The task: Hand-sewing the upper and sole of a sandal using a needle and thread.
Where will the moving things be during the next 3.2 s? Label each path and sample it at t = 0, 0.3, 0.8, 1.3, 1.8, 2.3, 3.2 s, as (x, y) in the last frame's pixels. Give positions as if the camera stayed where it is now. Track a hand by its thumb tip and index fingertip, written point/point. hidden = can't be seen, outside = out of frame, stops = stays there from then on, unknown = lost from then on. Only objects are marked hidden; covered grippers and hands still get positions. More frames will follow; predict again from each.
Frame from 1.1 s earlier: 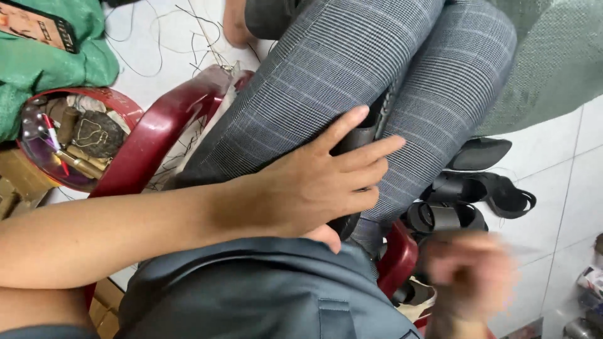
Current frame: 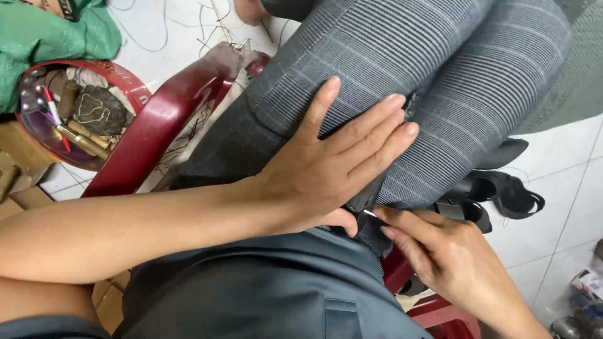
metal sewing awl: (373, 215) (376, 218) (374, 216) (400, 217) (506, 252) (378, 220) (378, 216)
black leather sandal: (379, 174) (385, 158) (377, 156) (392, 162) (384, 157) (388, 172) (378, 163)
left hand: (352, 232)/(413, 126) (328, 224)/(354, 168) (329, 217)/(327, 214) (345, 217)/(379, 185) (358, 251)/(374, 249) (352, 244)/(410, 129) (322, 215)/(334, 187)
right hand: (390, 235)/(377, 211) (388, 240)/(381, 224) (387, 237)/(383, 219) (418, 252)/(406, 216) (517, 264)/(507, 226) (402, 250)/(386, 212) (383, 237)/(379, 216)

